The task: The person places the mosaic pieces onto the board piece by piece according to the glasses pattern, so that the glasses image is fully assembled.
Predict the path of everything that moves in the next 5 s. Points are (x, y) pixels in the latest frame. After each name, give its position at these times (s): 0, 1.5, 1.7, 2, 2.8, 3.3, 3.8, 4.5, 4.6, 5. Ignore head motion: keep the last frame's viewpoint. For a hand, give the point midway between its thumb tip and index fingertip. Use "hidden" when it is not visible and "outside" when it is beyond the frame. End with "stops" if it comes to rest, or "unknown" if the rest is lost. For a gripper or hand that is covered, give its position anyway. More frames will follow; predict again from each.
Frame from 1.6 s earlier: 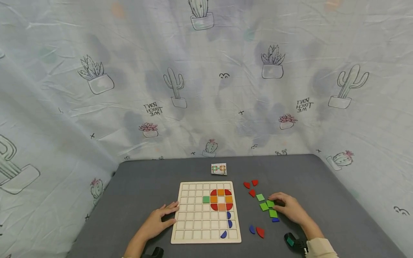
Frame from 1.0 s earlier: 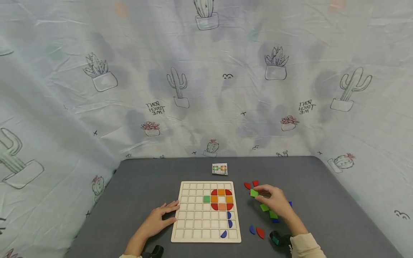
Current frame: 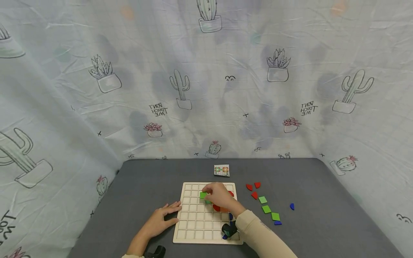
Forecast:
red quarter-circle tile: (257, 185) (257, 185) (257, 185) (257, 185) (257, 185) (258, 183) (258, 184) (251, 180) (248, 180) (230, 182)
right hand: (200, 197) (215, 189) (229, 186) (245, 184) (257, 184) (256, 186) (256, 186) (249, 180) (246, 181) (228, 184)

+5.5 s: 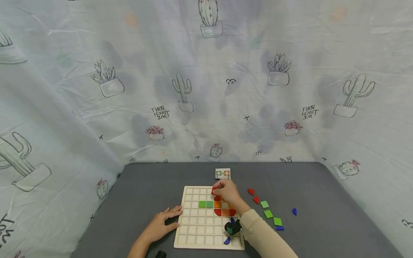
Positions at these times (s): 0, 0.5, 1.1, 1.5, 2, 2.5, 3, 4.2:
red quarter-circle tile: (214, 191) (206, 195) (202, 197) stops
right hand: (211, 192) (203, 195) (199, 198) (199, 198) (212, 189) (246, 192) (265, 200) (260, 201)

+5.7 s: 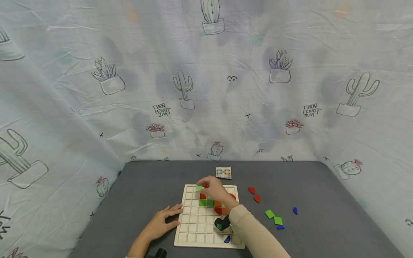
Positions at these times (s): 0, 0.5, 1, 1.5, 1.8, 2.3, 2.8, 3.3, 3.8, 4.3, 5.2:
right hand: (195, 190) (192, 196) (191, 197) (203, 186) (221, 185) (249, 187) (252, 190) (251, 191) (248, 191) (248, 187) (241, 187)

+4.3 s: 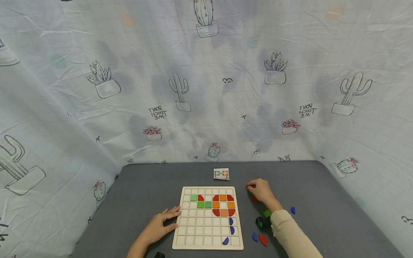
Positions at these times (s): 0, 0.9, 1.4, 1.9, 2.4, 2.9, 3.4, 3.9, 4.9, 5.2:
red quarter-circle tile: (248, 187) (242, 190) (220, 191) (197, 193) (188, 197) stops
right hand: (246, 188) (239, 188) (218, 191) (195, 193) (184, 196) (182, 197) (183, 198) (186, 191) (244, 198) (261, 207)

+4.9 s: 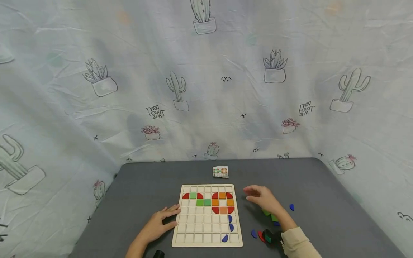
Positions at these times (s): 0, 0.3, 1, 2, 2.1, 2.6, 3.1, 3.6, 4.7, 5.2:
green square tile: (266, 212) (266, 212) (266, 211) (216, 203) (208, 202) (186, 199) (183, 201) stops
right hand: (243, 195) (261, 205) (262, 213) (211, 205) (203, 205) (182, 203) (179, 206) (181, 203) (247, 193) (249, 196)

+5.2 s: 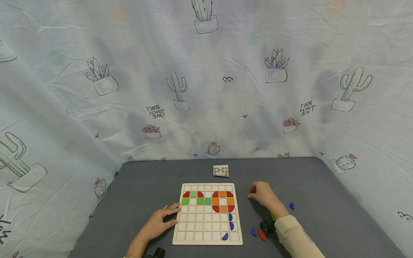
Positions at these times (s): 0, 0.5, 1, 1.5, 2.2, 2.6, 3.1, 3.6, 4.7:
red quarter-circle tile: hidden hidden (246, 195) (218, 202) (187, 208) stops
right hand: (249, 196) (252, 194) (246, 194) (218, 201) (186, 208) (183, 209) (183, 208) (183, 209) (238, 198)

